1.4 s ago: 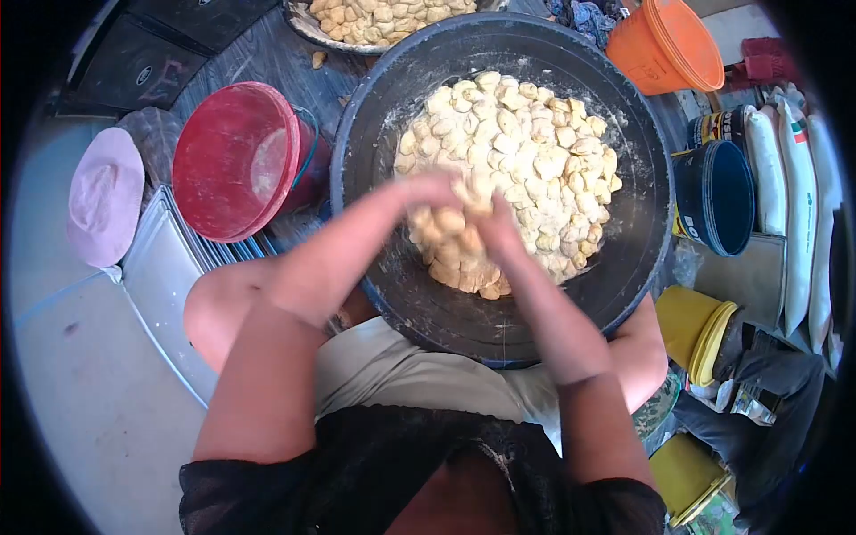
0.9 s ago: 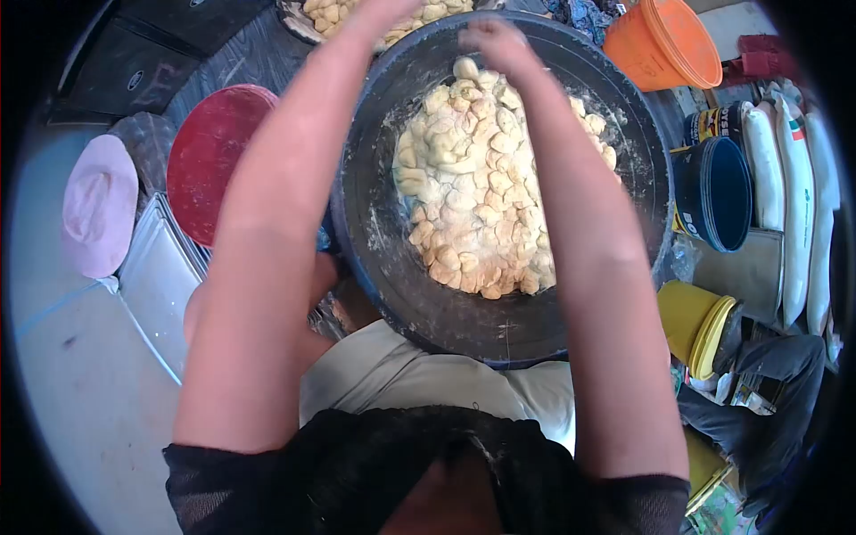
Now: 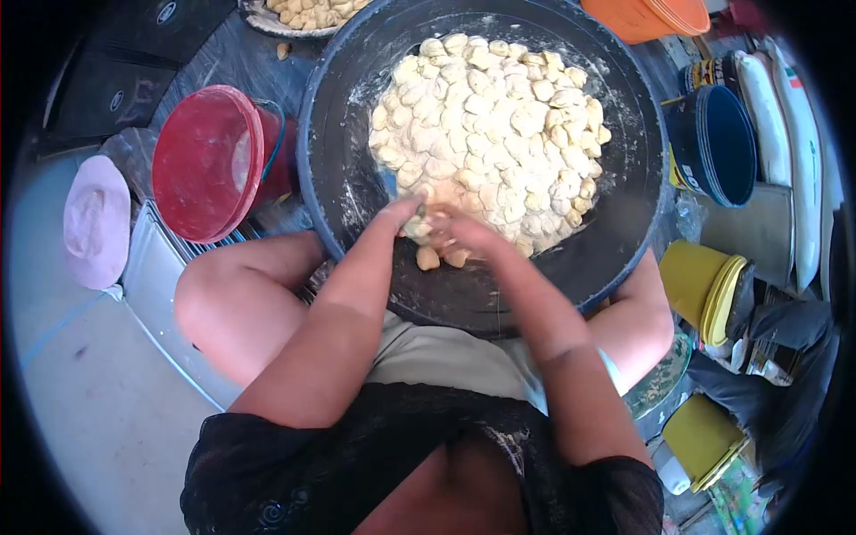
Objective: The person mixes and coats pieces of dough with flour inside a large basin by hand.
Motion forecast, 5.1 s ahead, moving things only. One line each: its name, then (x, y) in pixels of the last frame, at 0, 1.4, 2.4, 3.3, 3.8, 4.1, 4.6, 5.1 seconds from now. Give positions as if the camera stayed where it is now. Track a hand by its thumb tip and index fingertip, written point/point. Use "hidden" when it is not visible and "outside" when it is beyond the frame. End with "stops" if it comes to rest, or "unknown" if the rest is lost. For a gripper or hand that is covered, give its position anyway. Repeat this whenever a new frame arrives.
left hand: (425, 192)/(409, 203) (559, 255)/(554, 244) (376, 162)/(380, 165) (406, 164)/(395, 158) (414, 176)/(418, 196) (414, 175)/(428, 196) (437, 178)/(435, 181) (443, 88)/(457, 63)
right hand: (429, 223)/(432, 216) (642, 346)/(634, 343) (415, 141)/(421, 142) (554, 107)/(556, 106) (440, 256)/(440, 243) (455, 232)/(480, 236) (476, 111)/(489, 93) (452, 136)/(449, 125)

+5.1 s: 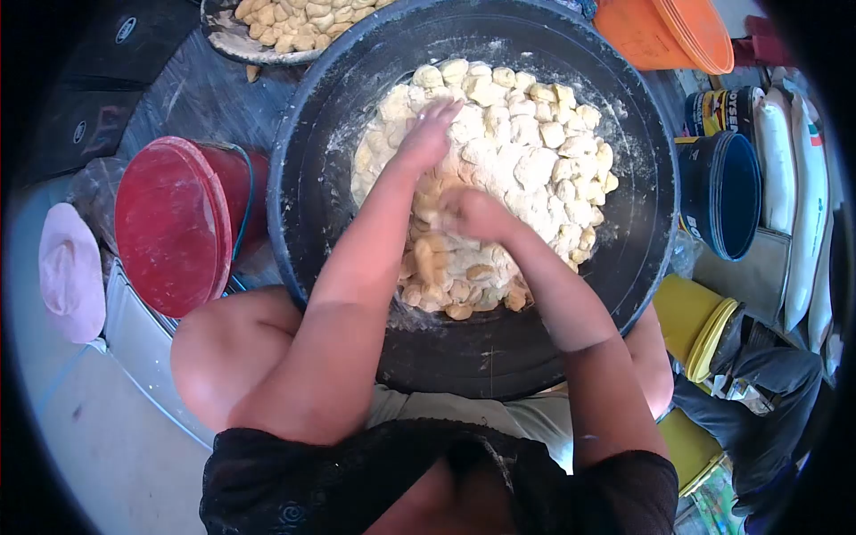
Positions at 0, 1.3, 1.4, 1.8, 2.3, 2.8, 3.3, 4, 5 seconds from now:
left hand: (438, 130)/(457, 100) (419, 127)/(429, 122) (411, 118)/(424, 112) (408, 120)/(426, 109) (432, 162)/(434, 142) (423, 163)/(418, 151) (444, 107)/(450, 95) (482, 144)/(483, 133) (491, 197)/(498, 171)
right hand: (449, 198)/(446, 182) (518, 136)/(529, 114) (523, 135)/(534, 121) (446, 158)/(454, 125) (470, 190)/(459, 169) (444, 150)/(436, 122) (472, 168)/(469, 151) (522, 117)/(530, 105) (527, 208)/(528, 192)

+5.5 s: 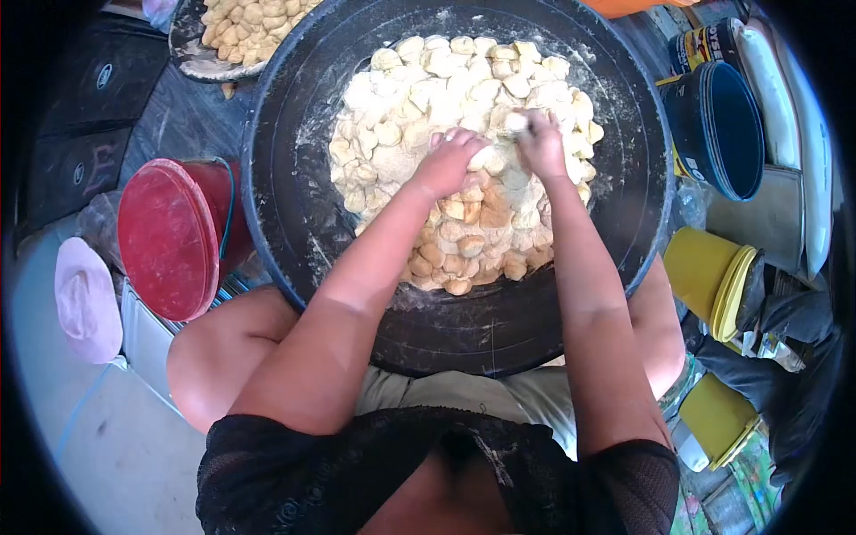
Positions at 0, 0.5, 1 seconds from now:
left hand: (471, 162)/(482, 140) (453, 135)/(460, 115) (458, 161)/(469, 144)
right hand: (525, 131)/(518, 113) (502, 165)/(495, 147) (465, 169)/(476, 140)

